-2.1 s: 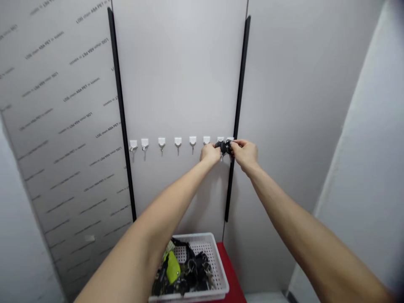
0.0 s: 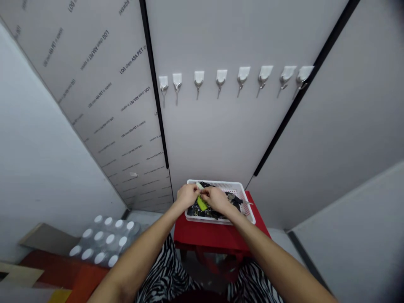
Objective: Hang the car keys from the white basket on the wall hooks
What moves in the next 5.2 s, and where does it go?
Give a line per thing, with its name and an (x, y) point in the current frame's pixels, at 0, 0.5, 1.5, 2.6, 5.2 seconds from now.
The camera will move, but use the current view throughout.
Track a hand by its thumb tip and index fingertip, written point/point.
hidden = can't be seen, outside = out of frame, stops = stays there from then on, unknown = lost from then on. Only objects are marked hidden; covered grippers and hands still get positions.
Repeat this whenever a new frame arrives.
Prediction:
black lanyard keychain with neon green tag: (201, 201) (202, 199) (207, 193) (162, 131) (167, 126)
left hand: (199, 191)/(198, 194) (198, 191)/(198, 195) (213, 180)/(216, 175) (161, 110)/(165, 114) (208, 193)/(213, 191)
right hand: (204, 195)/(202, 196) (208, 189)/(207, 186) (212, 165)/(211, 164) (156, 93)/(162, 99) (234, 198)/(227, 192)

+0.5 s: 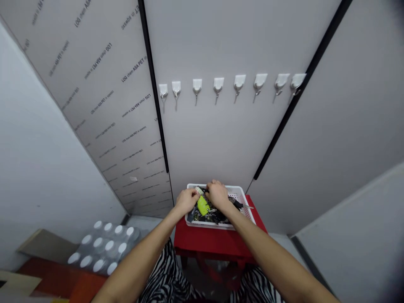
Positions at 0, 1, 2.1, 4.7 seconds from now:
black lanyard keychain with neon green tag: (202, 204) (207, 197) (162, 137) (167, 131)
left hand: (198, 195)/(198, 199) (212, 184)/(215, 179) (161, 116)/(165, 120) (208, 197)/(212, 195)
right hand: (208, 193)/(207, 190) (211, 170)/(210, 168) (156, 100)/(162, 105) (233, 202)/(226, 196)

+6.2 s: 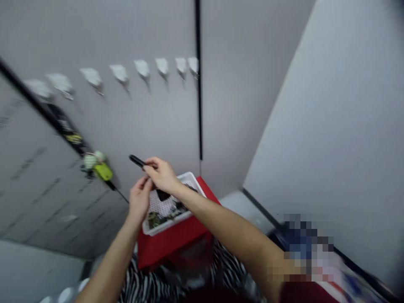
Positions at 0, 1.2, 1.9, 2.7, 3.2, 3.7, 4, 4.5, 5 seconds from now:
black key fob with leather strap: (153, 180) (97, 141) stops
bunch of keys on silver clip: hidden hidden hidden hidden hidden (162, 189) (161, 191) (141, 172) (117, 117)
left hand: (152, 179)/(154, 174) (78, 125)/(93, 131) (92, 154)/(86, 144) (167, 209)/(172, 203) (157, 199)/(157, 194) (152, 193)/(155, 191) (144, 191)/(147, 191) (124, 158)/(128, 156) (100, 124)/(100, 111)
right hand: (145, 168)/(142, 163) (71, 108)/(76, 104) (128, 157)/(126, 154) (182, 202)/(178, 202) (166, 204)/(160, 197) (158, 192)/(158, 189) (160, 191)/(157, 187) (123, 166)/(125, 168) (88, 98)/(93, 106)

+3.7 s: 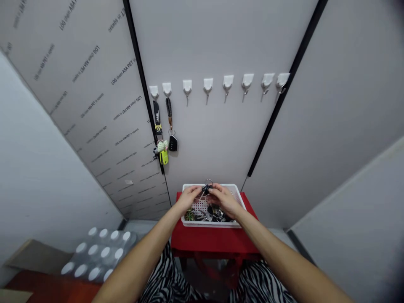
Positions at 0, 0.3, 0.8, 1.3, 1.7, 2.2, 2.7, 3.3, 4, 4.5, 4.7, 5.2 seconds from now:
bunch of keys on silver clip: (206, 189) (206, 191) (195, 168) (190, 117) (190, 123) (187, 121) stops
round-headed car key on silver clip: hidden hidden hidden hidden hidden hidden (211, 214) (208, 199) (204, 193) (206, 128) (209, 120) (207, 124)
left hand: (202, 190)/(204, 189) (196, 185)/(198, 186) (192, 152)/(194, 151) (184, 121)/(186, 110) (184, 127)/(186, 120) (200, 192)/(204, 187) (207, 212)/(214, 211) (209, 209)/(208, 192) (208, 184)/(209, 186) (207, 109)/(210, 115) (208, 101)/(211, 106) (207, 109)/(209, 112)
right hand: (209, 191)/(208, 188) (211, 191)/(208, 186) (192, 159)/(192, 161) (185, 100)/(185, 106) (187, 109)/(187, 114) (219, 190)/(215, 188) (216, 217)/(214, 218) (209, 193)/(213, 197) (208, 174)/(209, 173) (209, 104)/(211, 98) (209, 95)/(210, 92) (209, 102)/(208, 99)

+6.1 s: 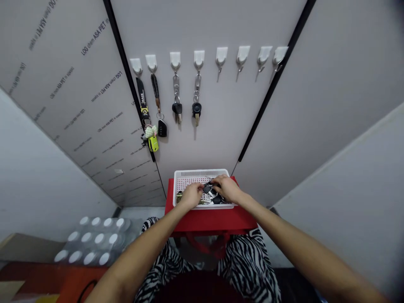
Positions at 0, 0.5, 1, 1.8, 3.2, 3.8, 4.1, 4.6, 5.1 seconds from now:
small bunch of black keys: hidden hidden (206, 187) (206, 186) (213, 115) (216, 89) stops
left hand: (201, 192)/(204, 189) (199, 192)/(202, 189) (203, 194)/(204, 190) (196, 186)/(201, 182) (209, 119)/(209, 112) (212, 91)/(217, 80) (205, 147)/(209, 137) (210, 196)/(215, 191) (209, 194)/(214, 190)
right hand: (214, 187)/(210, 184) (211, 181)/(209, 182) (211, 183)/(210, 183) (214, 192)/(208, 185) (218, 102)/(219, 105) (221, 73)/(220, 75) (226, 122)/(223, 119) (225, 189)/(219, 188) (220, 186)/(218, 188)

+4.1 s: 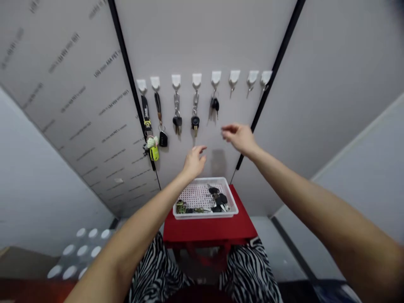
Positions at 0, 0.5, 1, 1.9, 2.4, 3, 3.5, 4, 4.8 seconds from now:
large bunch of black keys: hidden (216, 198) (213, 194) (211, 189) (228, 130) (231, 101) stops
bunch of black-headed car keys: hidden hidden hidden hidden (223, 208) (223, 208) (223, 208) (214, 206) (218, 203)
left hand: (204, 157)/(207, 149) (209, 205)/(214, 201) (209, 203)/(213, 199) (208, 183)/(209, 184) (224, 136)/(224, 131) (229, 112)/(229, 102) (206, 193)/(209, 189) (208, 210)/(209, 208) (211, 209)/(214, 206)
right hand: (223, 135)/(219, 132) (223, 198)/(218, 197) (219, 195)/(217, 197) (213, 185)/(211, 186) (235, 123)/(234, 129) (237, 90)/(235, 95) (223, 198)/(218, 197) (218, 205)/(216, 207) (220, 210)/(225, 211)

